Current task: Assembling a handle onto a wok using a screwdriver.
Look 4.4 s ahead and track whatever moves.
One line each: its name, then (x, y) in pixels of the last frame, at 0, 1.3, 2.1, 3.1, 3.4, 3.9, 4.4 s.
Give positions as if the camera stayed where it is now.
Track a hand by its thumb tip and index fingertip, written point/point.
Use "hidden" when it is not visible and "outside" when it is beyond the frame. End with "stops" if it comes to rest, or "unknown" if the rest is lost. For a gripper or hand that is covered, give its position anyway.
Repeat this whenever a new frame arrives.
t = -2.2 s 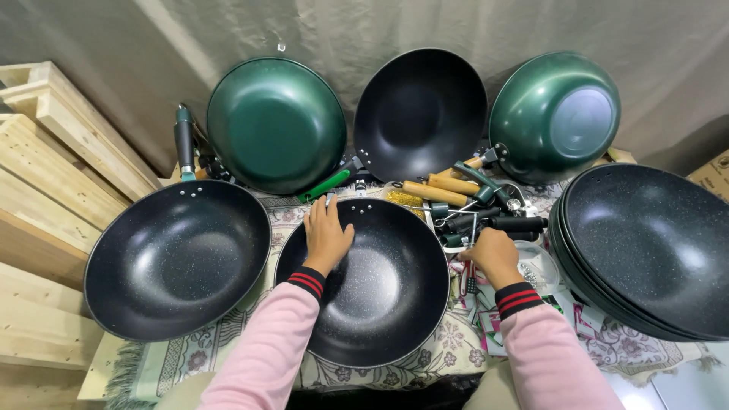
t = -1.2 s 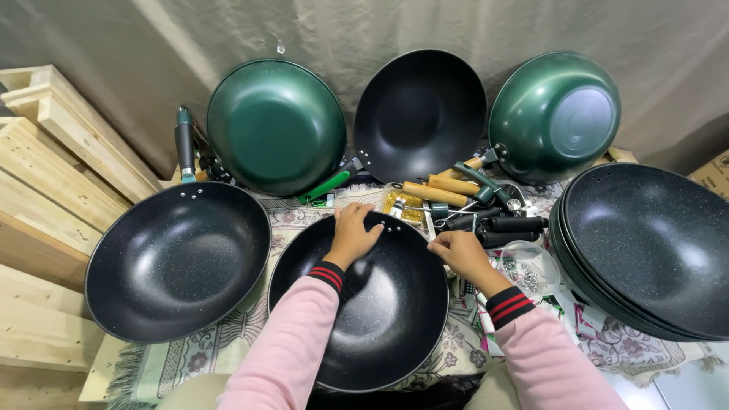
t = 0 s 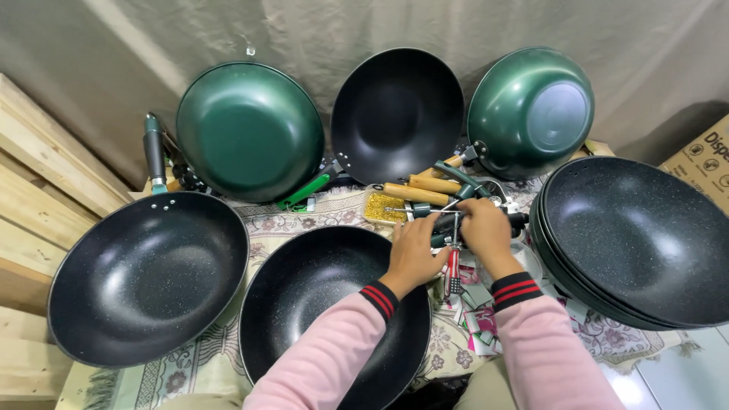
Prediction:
black handle grip: (511, 220) hidden (360, 260) (392, 249) (391, 254) (390, 245) (424, 222)
left hand: (448, 250)/(438, 213) (423, 250)/(425, 226) (348, 250)/(360, 226) (387, 279)/(384, 232) (383, 270)/(401, 249) (384, 263)/(390, 240) (389, 280)/(388, 244)
right hand: (469, 214)/(459, 207) (477, 209)/(463, 187) (370, 271)/(363, 259) (395, 231)/(405, 210) (400, 230)/(400, 224) (405, 221)/(406, 215) (434, 203)/(448, 186)

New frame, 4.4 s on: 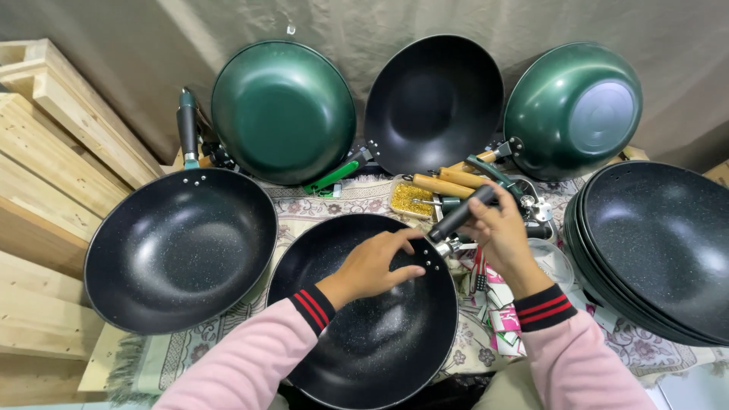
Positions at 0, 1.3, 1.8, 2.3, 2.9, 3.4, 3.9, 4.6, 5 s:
left hand: (422, 272)/(421, 236) (447, 250)/(428, 230) (433, 244)/(425, 232) (433, 244)/(425, 230) (433, 244)/(425, 226) (433, 243)/(425, 225) stops
right hand: (472, 197)/(484, 180) (480, 199)/(500, 191) (475, 201)/(495, 192) (472, 203)/(491, 192) (469, 206)/(491, 192) (460, 210)/(490, 193) (454, 212)/(486, 195) (441, 218)/(472, 199) (432, 222)/(463, 208)

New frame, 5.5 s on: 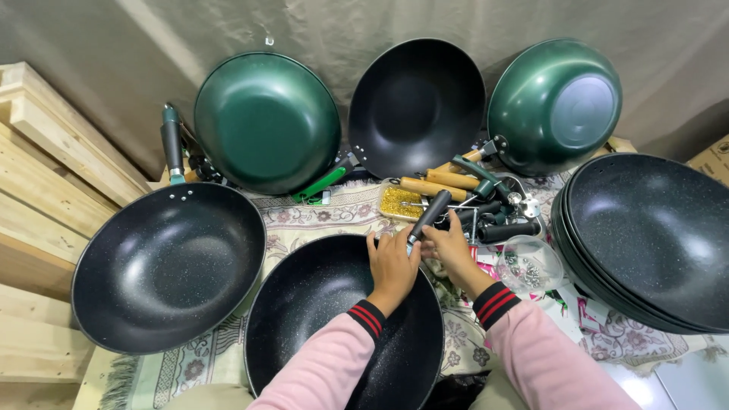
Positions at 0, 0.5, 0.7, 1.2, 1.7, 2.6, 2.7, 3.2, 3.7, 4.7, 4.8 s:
black speckled wok: (343, 328) (346, 324) (347, 320) (349, 314) (349, 314) (349, 314) (349, 314) (349, 314) (349, 314) (346, 321) (345, 322)
black handle grip: (431, 215) (440, 219) (447, 222) (454, 222) stops
green end cap with ring bolt: (438, 205) (438, 205) (438, 205) (438, 205) (442, 205) (353, 209) (340, 222) (353, 211) (404, 251) (523, 201) (535, 200)
left hand: (419, 243)/(410, 230) (427, 250)/(418, 237) (437, 249)/(418, 227) (415, 214)/(413, 204) (419, 210)/(419, 213) (377, 240)/(382, 233) (359, 232)/(371, 232) (360, 229)/(366, 238) (401, 267)/(403, 275) (435, 261)/(413, 243) (436, 263)/(411, 246)
right hand: (421, 226)/(451, 211) (457, 215)/(477, 197) (474, 207)/(487, 190) (476, 208)/(473, 204) (473, 210)/(474, 211) (415, 225)/(417, 237) (401, 237)/(404, 246) (369, 282)/(370, 278) (407, 224)/(385, 220) (552, 186)/(528, 185) (566, 188)/(542, 186)

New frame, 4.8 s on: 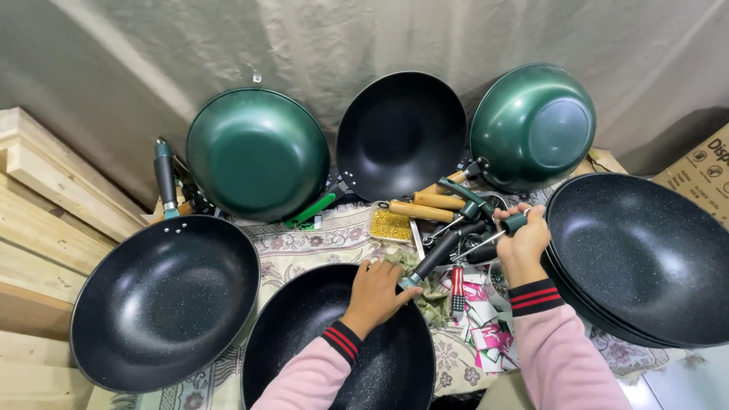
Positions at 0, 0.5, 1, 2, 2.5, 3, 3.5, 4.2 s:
black speckled wok: (338, 345) (334, 351) (333, 355) (314, 377) stops
black handle grip: (436, 255) (429, 261) (427, 262) (399, 276) stops
green end cap with ring bolt: (514, 223) (519, 218) (508, 211) (425, 245) (428, 243) stops
left hand: (422, 288)/(399, 270) (436, 293)/(407, 272) (427, 281)/(407, 289) (401, 296)/(382, 303) stops
right hand: (544, 207)/(522, 206) (554, 208)/(533, 206) (540, 200)/(522, 198) (427, 223)/(421, 218) (450, 221)/(431, 224) (451, 228)/(428, 218) (440, 225)/(432, 225) (441, 226)/(434, 219)

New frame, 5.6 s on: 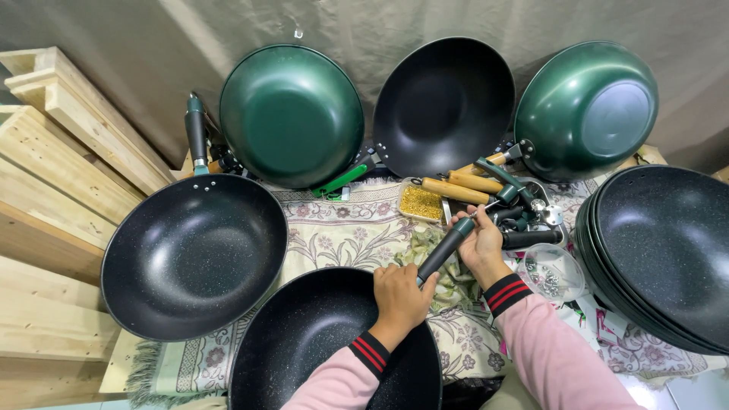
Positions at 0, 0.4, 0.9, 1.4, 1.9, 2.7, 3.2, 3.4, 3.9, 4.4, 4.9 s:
right hand: (481, 206)/(467, 208) (463, 207)/(464, 205) (481, 200)/(473, 206) (474, 204)/(470, 203) (479, 203)/(473, 203) (478, 217)/(472, 202) (474, 214)/(469, 206) (468, 210)/(468, 206) (473, 207)/(473, 204) (476, 218)/(471, 206) (472, 211)/(469, 203)

